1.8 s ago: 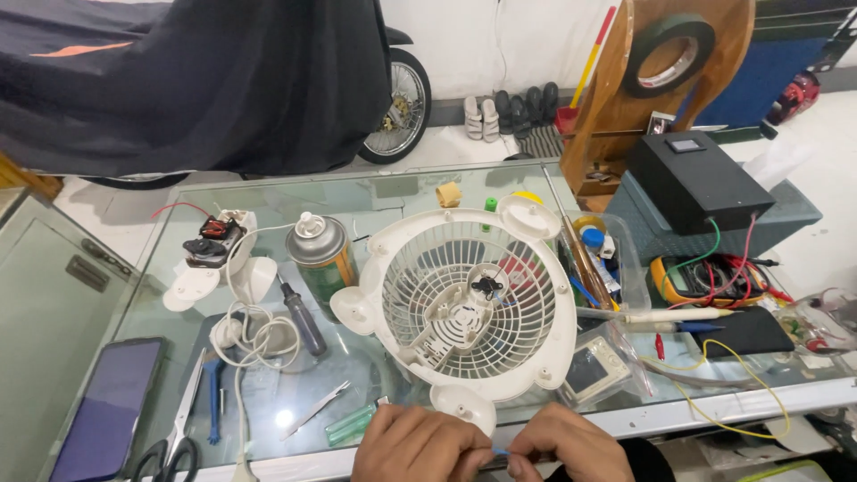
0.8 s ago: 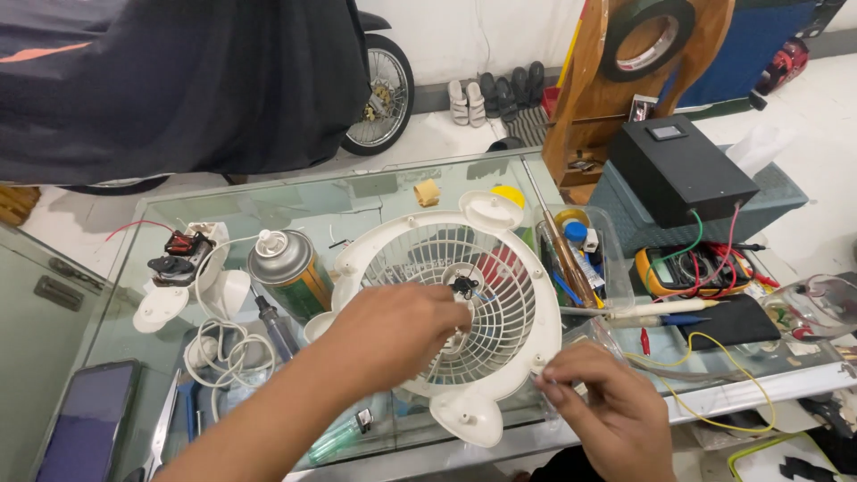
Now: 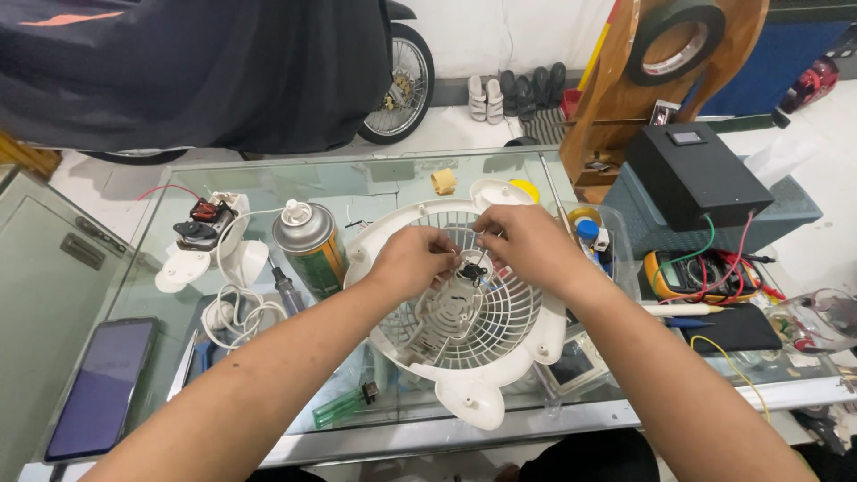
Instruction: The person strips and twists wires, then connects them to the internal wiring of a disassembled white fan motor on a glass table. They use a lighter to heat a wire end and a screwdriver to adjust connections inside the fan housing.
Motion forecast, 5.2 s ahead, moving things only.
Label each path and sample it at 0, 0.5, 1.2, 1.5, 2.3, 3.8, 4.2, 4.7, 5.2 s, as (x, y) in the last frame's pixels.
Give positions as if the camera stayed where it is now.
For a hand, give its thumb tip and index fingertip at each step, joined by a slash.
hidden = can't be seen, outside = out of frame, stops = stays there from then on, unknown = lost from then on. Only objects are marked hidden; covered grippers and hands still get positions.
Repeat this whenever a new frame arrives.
short wire with blue sleeve: (479, 252) (464, 258) (460, 253) (458, 253) (455, 257) hidden hidden hidden hidden
left hand: (456, 264)/(455, 261) (455, 262)/(453, 266) (457, 264)/(455, 265) (455, 266)/(453, 266) (449, 260)/(444, 261) (441, 265)/(452, 256) (446, 270)/(443, 277) (441, 264)/(456, 252) (456, 266)/(455, 264)
right hand: (490, 243)/(480, 237) (471, 249)/(466, 248) (468, 254)/(465, 253) (465, 254)/(466, 258) (461, 268)/(463, 267) (469, 271)/(466, 267) (462, 273)/(463, 270) (473, 270)/(468, 264) (470, 275)/(467, 269)

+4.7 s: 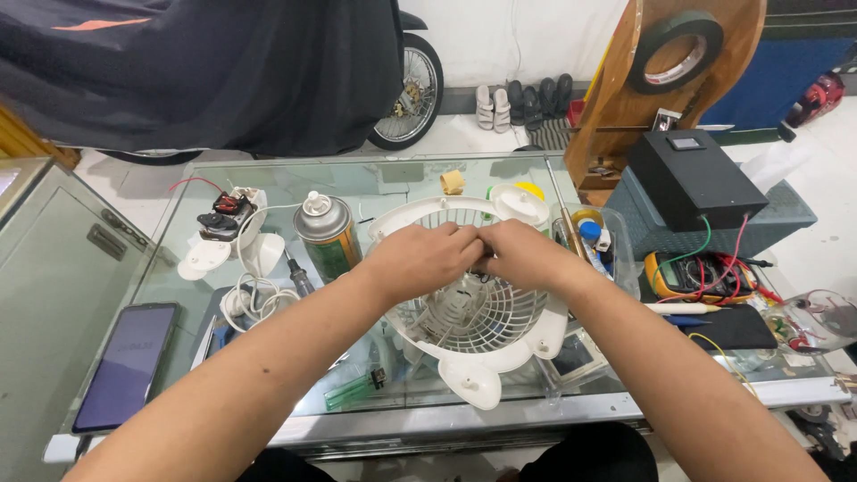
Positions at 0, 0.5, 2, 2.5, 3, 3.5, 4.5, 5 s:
left hand: (449, 258)/(463, 247) (463, 261)/(462, 260) (458, 256)/(458, 254) (450, 262)/(461, 261) (457, 259)/(452, 266) (446, 250)/(462, 238) (457, 264)/(456, 271) (448, 257)/(458, 245)

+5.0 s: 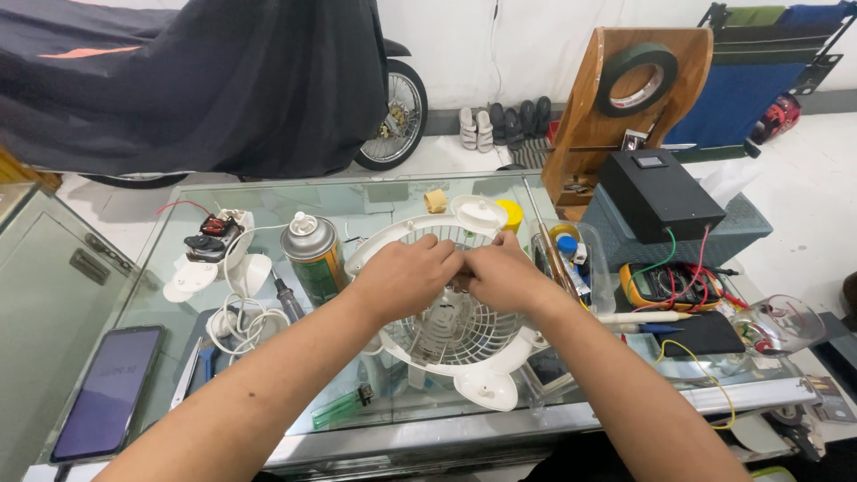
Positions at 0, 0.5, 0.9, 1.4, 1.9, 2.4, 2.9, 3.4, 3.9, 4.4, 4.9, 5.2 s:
left hand: (434, 275)/(444, 263) (439, 279)/(435, 283) (442, 279)/(439, 283) (441, 275)/(446, 272) (443, 277)/(439, 279) (432, 265)/(431, 264) (436, 279)/(445, 275) (439, 277)/(431, 282) (435, 275)/(439, 270) (434, 280)/(438, 273) (435, 258)/(428, 276) (429, 281)/(442, 266)

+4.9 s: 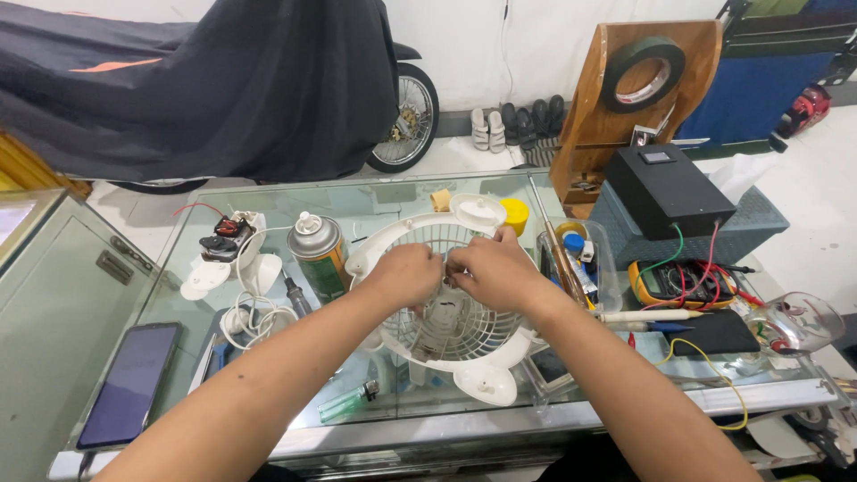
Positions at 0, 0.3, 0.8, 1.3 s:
left hand: (437, 256)/(431, 274) (431, 278)/(444, 264) (432, 277)/(429, 282) (407, 419)/(413, 420)
right hand: (458, 277)/(456, 282) (464, 279)/(456, 280) (459, 280)/(457, 280) (462, 259)/(455, 272)

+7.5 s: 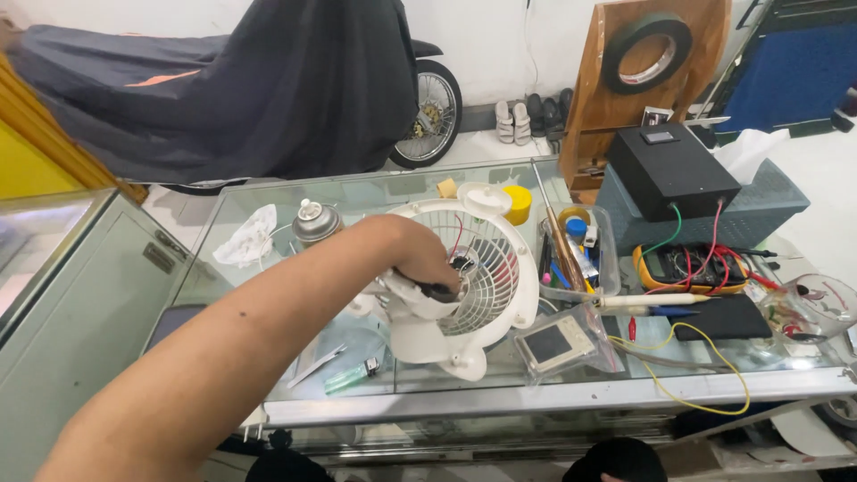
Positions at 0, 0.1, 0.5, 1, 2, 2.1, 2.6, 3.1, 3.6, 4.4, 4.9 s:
fan motor in white casing with cord: (420, 300) (416, 304) (419, 301) (419, 305) (424, 294) (424, 294) (424, 294) (424, 294) (424, 294) (430, 299) (435, 310)
left hand: (462, 295)/(432, 278) (460, 300)/(434, 281) (453, 295)/(446, 277) (447, 312)/(432, 290) (450, 250)/(450, 252) (445, 248)/(444, 251) (432, 252)/(432, 252) (439, 248)/(448, 244) (454, 251)/(461, 240) (434, 275)/(432, 274) (457, 289)/(451, 275)

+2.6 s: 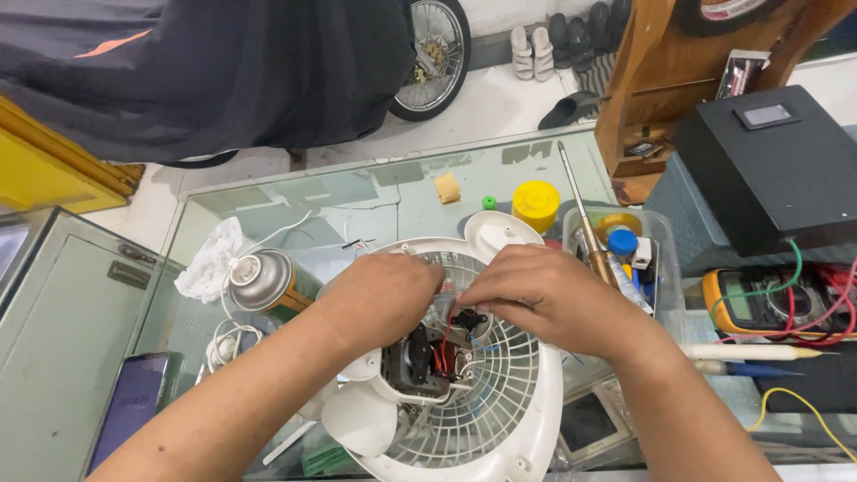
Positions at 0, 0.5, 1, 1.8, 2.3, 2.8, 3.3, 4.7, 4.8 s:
fan motor in white casing with cord: (404, 372) (404, 372) (404, 372) (413, 380) (421, 388) (421, 395) (419, 392) (429, 394) (430, 395)
left hand: (419, 293)/(420, 288) (426, 292)/(439, 281) (441, 316)/(453, 289) (417, 344)/(415, 338) (450, 353)/(443, 333) (457, 349)/(448, 353) (449, 347)/(446, 356) (453, 345)/(443, 350) (456, 345)/(443, 348)
right hand: (478, 307)/(456, 304) (480, 297)/(455, 294) (477, 301)/(453, 288) (508, 316)/(502, 315) (514, 319)/(498, 312) (520, 331)/(499, 318) (512, 343)/(511, 349) (477, 342)/(480, 335) (475, 344)/(477, 335)

